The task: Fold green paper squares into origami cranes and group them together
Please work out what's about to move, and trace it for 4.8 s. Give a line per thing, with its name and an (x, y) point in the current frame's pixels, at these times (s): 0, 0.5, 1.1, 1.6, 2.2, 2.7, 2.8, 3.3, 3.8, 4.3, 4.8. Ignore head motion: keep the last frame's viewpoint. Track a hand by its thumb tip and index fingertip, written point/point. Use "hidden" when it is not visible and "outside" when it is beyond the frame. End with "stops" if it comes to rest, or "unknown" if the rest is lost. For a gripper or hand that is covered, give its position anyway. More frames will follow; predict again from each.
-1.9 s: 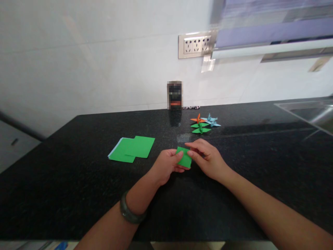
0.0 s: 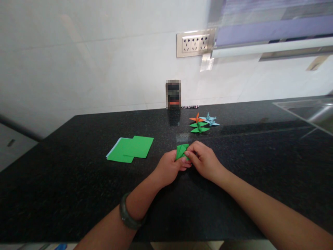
left hand: (190, 157)/(190, 157) (189, 156)/(190, 157) (191, 158)/(190, 159) (191, 161)/(191, 164) (181, 150)/(180, 151) (183, 153)/(180, 158) (182, 153)/(180, 158) (181, 150)/(180, 157) (180, 146)/(179, 153) (178, 145)/(181, 150) (186, 150)/(188, 150)
right hand: (187, 152)/(189, 158) (189, 149)/(189, 154) (187, 152)/(188, 157) (186, 151)/(189, 148) (180, 160)/(184, 163) (178, 163)/(182, 167) (179, 162)/(183, 168) (179, 158)/(182, 163) (188, 152)/(183, 153) (186, 157)/(179, 155) (189, 150)/(187, 154)

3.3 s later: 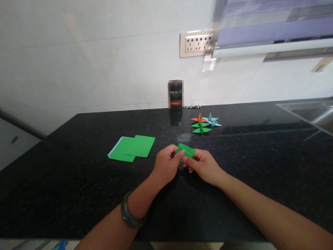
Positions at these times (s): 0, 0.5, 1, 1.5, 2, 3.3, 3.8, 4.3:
left hand: (184, 150)/(182, 157) (183, 146)/(181, 153) (181, 145)/(184, 150) (189, 151)/(191, 150) (189, 153)/(190, 150) (185, 150)/(187, 150) (182, 148)/(185, 151) (183, 148)/(185, 152)
right hand: (181, 158)/(184, 163) (190, 152)/(185, 153) (189, 157)/(182, 155) (191, 151)/(190, 154) (190, 152)/(190, 152) (191, 155)/(182, 151) (188, 160)/(181, 156) (188, 160)/(181, 158)

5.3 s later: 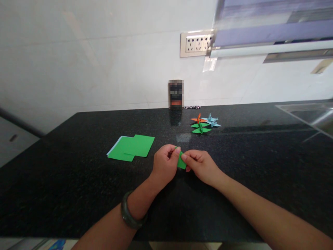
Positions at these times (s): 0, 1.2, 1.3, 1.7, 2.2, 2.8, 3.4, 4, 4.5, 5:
folded green origami paper: (181, 160) (183, 157) (185, 153) (183, 153) (181, 153) (181, 153) (185, 157) (187, 161) (187, 157) (186, 161)
left hand: (180, 149)/(180, 155) (183, 148)/(183, 157) (185, 150)/(186, 158) (185, 150)/(186, 156) (181, 147)/(181, 151) (183, 149)/(180, 151) (187, 153)/(186, 154) (185, 155)/(182, 152) (186, 153)/(185, 154) (183, 153)/(183, 159)
right hand: (180, 157)/(183, 166) (182, 155)/(184, 166) (184, 153)/(185, 164) (185, 153)/(188, 161) (183, 160)/(182, 151) (184, 155)/(185, 151) (187, 152)/(188, 152) (190, 156)/(187, 156) (186, 155)/(186, 153) (185, 156)/(188, 159)

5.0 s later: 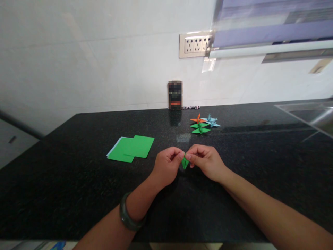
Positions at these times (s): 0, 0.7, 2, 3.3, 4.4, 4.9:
folded green origami paper: (185, 161) (186, 151) (184, 150) (185, 149) (181, 154) (181, 154)
left hand: (183, 153)/(183, 159) (184, 152)/(184, 156) (189, 155)/(190, 151) stops
right hand: (185, 156)/(187, 159) (187, 150)/(189, 148) (188, 155)/(182, 148) (191, 147)/(191, 146) (187, 160)/(180, 161) (184, 162)/(180, 161)

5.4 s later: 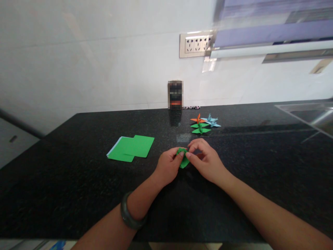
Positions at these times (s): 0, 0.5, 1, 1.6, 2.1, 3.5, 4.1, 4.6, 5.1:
folded green origami paper: (183, 158) (190, 153) (191, 158) stops
left hand: (185, 152)/(190, 150) (183, 148)/(191, 149) (189, 152)/(192, 149) (185, 150)/(187, 148) (187, 153)/(188, 148) (188, 152)/(190, 147) (188, 151)/(190, 148) (192, 154)/(191, 151) (190, 152)/(187, 144)

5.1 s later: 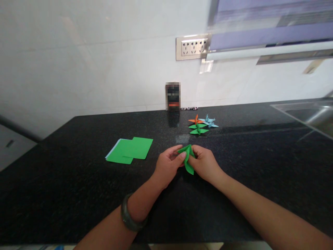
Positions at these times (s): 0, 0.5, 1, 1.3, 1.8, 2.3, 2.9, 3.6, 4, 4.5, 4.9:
folded green origami paper: (188, 158) (185, 158) (183, 157) (185, 159) (185, 155) (185, 152) (188, 154) (186, 154) (186, 156) (178, 161) (182, 158)
left hand: (187, 154)/(184, 145) (187, 154)/(188, 152) (186, 156)/(188, 153) (187, 158)/(190, 153) (186, 156)/(187, 153) (181, 151)/(184, 158) (189, 160)/(187, 144) (183, 150)/(187, 150) (185, 153)/(189, 157) (185, 156)/(185, 161) (180, 148)/(187, 156)
right hand: (186, 154)/(189, 160) (186, 153)/(186, 155) (185, 153)/(185, 154) (185, 155)/(185, 156) (188, 154)/(189, 154) (188, 149)/(188, 157) (187, 152)/(185, 156) (186, 155)/(187, 157) (190, 152)/(187, 154) (184, 157)/(182, 154) (183, 155)/(185, 156)

